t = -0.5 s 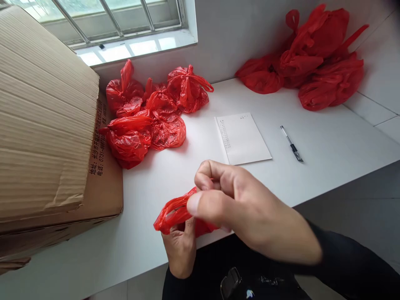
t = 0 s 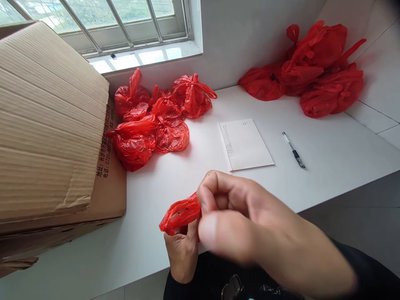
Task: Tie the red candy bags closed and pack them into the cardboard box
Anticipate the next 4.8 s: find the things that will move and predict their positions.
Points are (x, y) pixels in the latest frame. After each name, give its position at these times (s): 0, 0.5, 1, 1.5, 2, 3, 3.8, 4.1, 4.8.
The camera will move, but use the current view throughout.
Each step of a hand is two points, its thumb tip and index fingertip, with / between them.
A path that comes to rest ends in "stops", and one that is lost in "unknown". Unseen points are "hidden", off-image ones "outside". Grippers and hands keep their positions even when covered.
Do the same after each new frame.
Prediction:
red plastic candy bag: (200, 219) (204, 218) (207, 210) (206, 210) (204, 211) (204, 211) (203, 209) (206, 208) (211, 210)
right hand: (189, 234)/(199, 223) (192, 199)/(202, 191) (213, 167)/(207, 171) (214, 174)/(215, 175) (213, 200)/(209, 198) (211, 213)/(199, 198) (222, 206)/(214, 200) (229, 205)/(223, 200) (234, 198)/(232, 196)

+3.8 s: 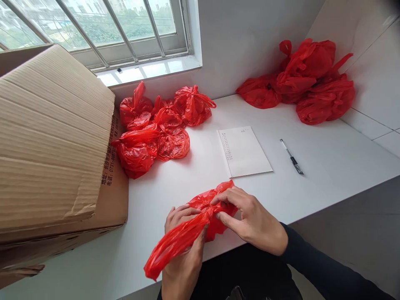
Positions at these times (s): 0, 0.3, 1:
right hand: (222, 214)/(214, 208) (229, 213)/(223, 208) (234, 206)/(231, 204)

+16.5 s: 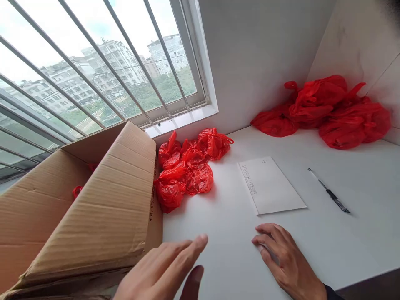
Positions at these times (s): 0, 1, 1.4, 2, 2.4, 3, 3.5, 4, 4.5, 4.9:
red plastic candy bag: (170, 188) (185, 200) (200, 219) (230, 259) (235, 261) (243, 262) (247, 265) (247, 263) (239, 260) (238, 257)
left hand: (196, 262)/(205, 232) (212, 232)/(204, 215) unknown
right hand: (263, 249)/(255, 244) (268, 243)/(257, 241) (268, 244)/(259, 243) (235, 252)/(231, 254) (238, 257)/(234, 261) (250, 239)/(247, 244) (261, 219)/(259, 221) (259, 257)/(248, 228) (261, 265)/(252, 252) (258, 264)/(257, 268)

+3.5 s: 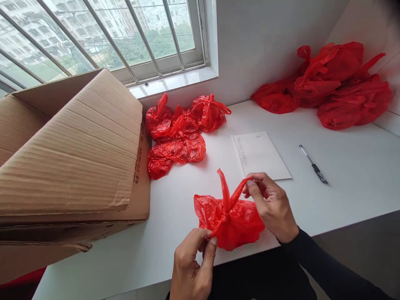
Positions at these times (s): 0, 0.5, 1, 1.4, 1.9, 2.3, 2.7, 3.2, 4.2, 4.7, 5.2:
red plastic candy bag: (229, 220) (229, 219) (222, 216) (220, 214) (221, 218) (220, 220) (219, 220) (221, 219) (216, 215) (214, 218) (213, 222)
left hand: (215, 240)/(216, 245) (217, 234)/(220, 227) (212, 231)/(209, 237) (217, 235)/(211, 223) (208, 229)/(210, 228) (201, 236)/(205, 224) (209, 236)/(214, 223) (202, 232)/(205, 220) (153, 238)/(159, 235) unknown
right hand: (247, 183)/(244, 186) (240, 214)/(233, 191) (241, 221)/(235, 210) (238, 221)/(238, 223) (245, 209)/(243, 208) (240, 213)/(239, 218) (232, 219)/(230, 214) (240, 212)/(242, 215) (259, 213)/(258, 213) (289, 250)/(298, 242) (228, 239)/(227, 254)

